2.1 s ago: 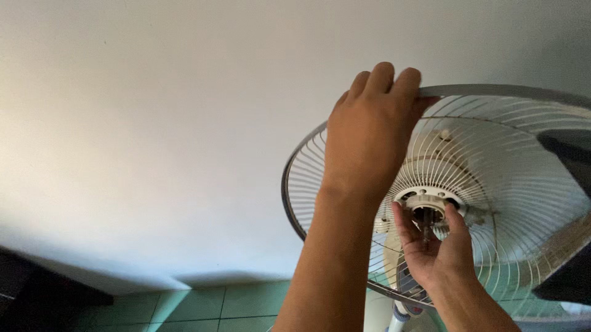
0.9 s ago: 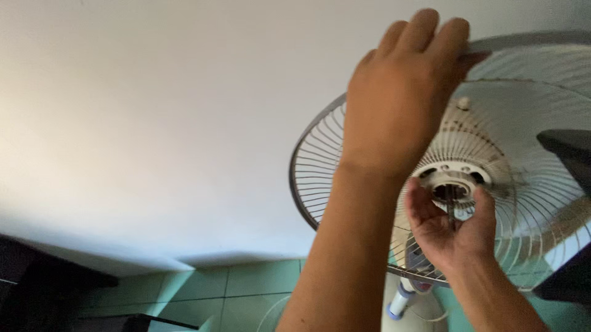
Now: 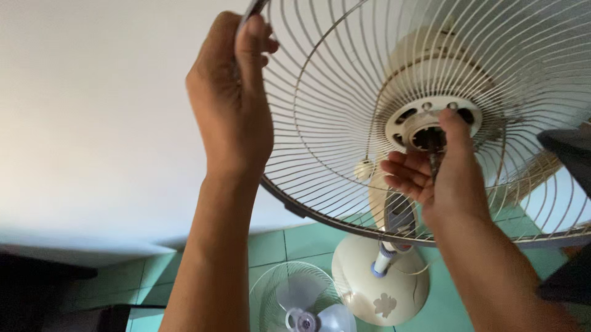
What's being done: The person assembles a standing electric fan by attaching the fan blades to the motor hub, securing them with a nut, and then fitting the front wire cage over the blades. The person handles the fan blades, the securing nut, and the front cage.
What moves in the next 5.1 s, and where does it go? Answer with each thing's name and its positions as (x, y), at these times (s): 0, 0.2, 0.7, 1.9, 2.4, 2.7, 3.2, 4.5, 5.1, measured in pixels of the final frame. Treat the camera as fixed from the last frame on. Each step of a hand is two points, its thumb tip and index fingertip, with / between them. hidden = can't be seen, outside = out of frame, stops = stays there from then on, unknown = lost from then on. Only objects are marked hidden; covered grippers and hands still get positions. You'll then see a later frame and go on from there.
white plastic locking ring nut: (428, 134) (423, 141) (429, 142) (407, 140) (415, 140) (424, 141) (410, 134) (397, 144) (411, 129)
left hand: (253, 21)/(270, 52) (254, 29)/(272, 60) (253, 24)/(274, 55) (415, 126)/(405, 161) (440, 128)/(390, 135) (453, 134)/(397, 132) (393, 131)/(399, 158) (406, 128)/(397, 162) (323, 193)/(352, 193)
right hand: (450, 117)/(411, 149) (444, 123)/(411, 144) (465, 133)/(412, 145) (445, 135)/(398, 150) (452, 122)/(402, 136) (454, 127)/(403, 136) (444, 128)/(406, 150) (423, 131)/(403, 139) (429, 171)/(408, 174)

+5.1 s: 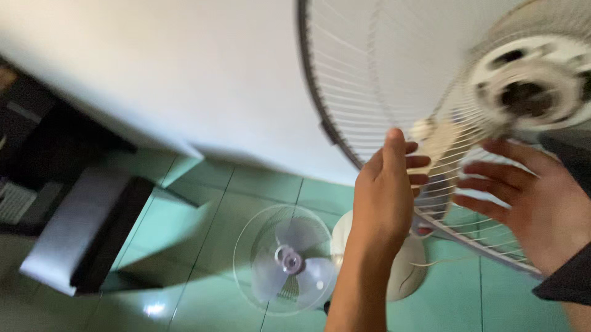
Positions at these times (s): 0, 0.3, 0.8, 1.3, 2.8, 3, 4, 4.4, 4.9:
translucent three-blade fan propeller: (291, 263) (291, 263) (291, 263) (272, 260) (282, 240) (258, 234) (342, 224) (397, 203) (467, 112)
left hand: (391, 132)/(416, 147) (277, 249)/(287, 244) (248, 307)/(253, 310) (258, 289)/(264, 292) (220, 244)/(229, 235) (244, 233)/(243, 215) (327, 229)/(308, 186) (383, 226)/(375, 160) (439, 137)/(429, 109)
right hand: (531, 152)/(488, 151) (454, 267)/(434, 282) (341, 288)/(348, 283) (326, 280)/(332, 281) (445, 231)/(451, 210) (369, 230)/(382, 185) (365, 238)/(393, 210) (403, 248)/(429, 204) (446, 157)/(466, 132)

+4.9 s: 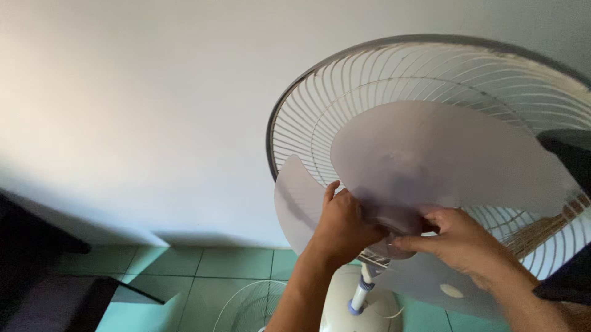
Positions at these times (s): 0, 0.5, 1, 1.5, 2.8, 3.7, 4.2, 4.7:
translucent three-blade fan propeller: (392, 221) (401, 218) (397, 215) (394, 223) (395, 237) (404, 237) (399, 235) (408, 238)
left hand: (384, 233)/(377, 218) (387, 230)/(380, 211) (385, 226)/(376, 211) (382, 231)/(366, 220) (385, 245)/(372, 228) (395, 247)/(387, 220) (395, 248)/(383, 195) (409, 249)/(402, 212)
right hand: (390, 242)/(400, 224) (397, 242)/(405, 222) (393, 230)/(406, 216) (439, 217)/(412, 214) (406, 202)/(400, 210) (407, 203)/(402, 210) (413, 200)/(406, 208) (413, 197)/(405, 205)

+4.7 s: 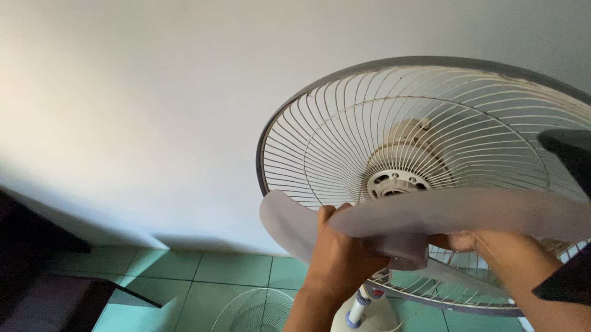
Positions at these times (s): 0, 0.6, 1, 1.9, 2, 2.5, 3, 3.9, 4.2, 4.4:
translucent three-blade fan propeller: (397, 247) (396, 234) (398, 233) (380, 236) (382, 238) (377, 234) (382, 235) (380, 219) (384, 218) (384, 215)
left hand: (397, 261)/(389, 223) (384, 249)/(376, 215) (385, 246)/(375, 217) (375, 249)/(356, 249) (380, 250)/(356, 251) (371, 232)/(354, 242) (385, 238)/(354, 236) (374, 221)/(352, 222) (364, 221)/(357, 220) (348, 216)/(340, 190)
right hand: (403, 204)/(396, 212) (408, 204)/(399, 209) (408, 203)/(404, 214) (436, 207)/(414, 219) (435, 205)/(411, 222) (423, 212)/(411, 218) (419, 241)/(416, 249) (404, 247)/(411, 208) (392, 240)/(410, 204) (395, 232)/(422, 205)

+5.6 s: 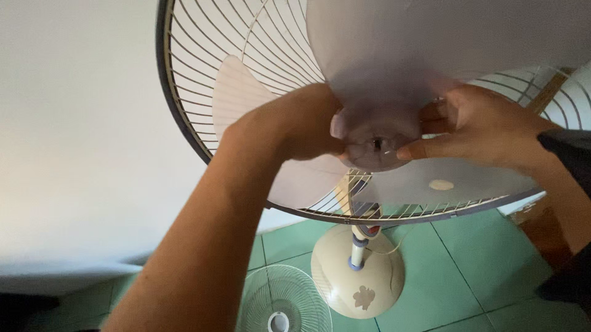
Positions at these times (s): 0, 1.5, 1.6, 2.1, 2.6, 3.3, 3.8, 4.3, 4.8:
translucent three-blade fan propeller: (379, 136) (388, 128) (382, 131) (379, 142) (378, 140) (351, 149) stops
left hand: (344, 158)/(349, 120) (327, 148)/(334, 173) (327, 143)/(360, 178) (347, 129)/(368, 170) (348, 126)/(370, 171) (247, 243)/(272, 229) outside/(267, 330) outside (268, 331)/(274, 331)
right hand: (397, 158)/(399, 89) (394, 145)/(383, 152) (388, 145)/(377, 153) (380, 151)/(378, 160) (384, 151)/(380, 162) (333, 207)/(320, 222) (323, 315)/(327, 314) outside/(349, 318) outside/(347, 331)

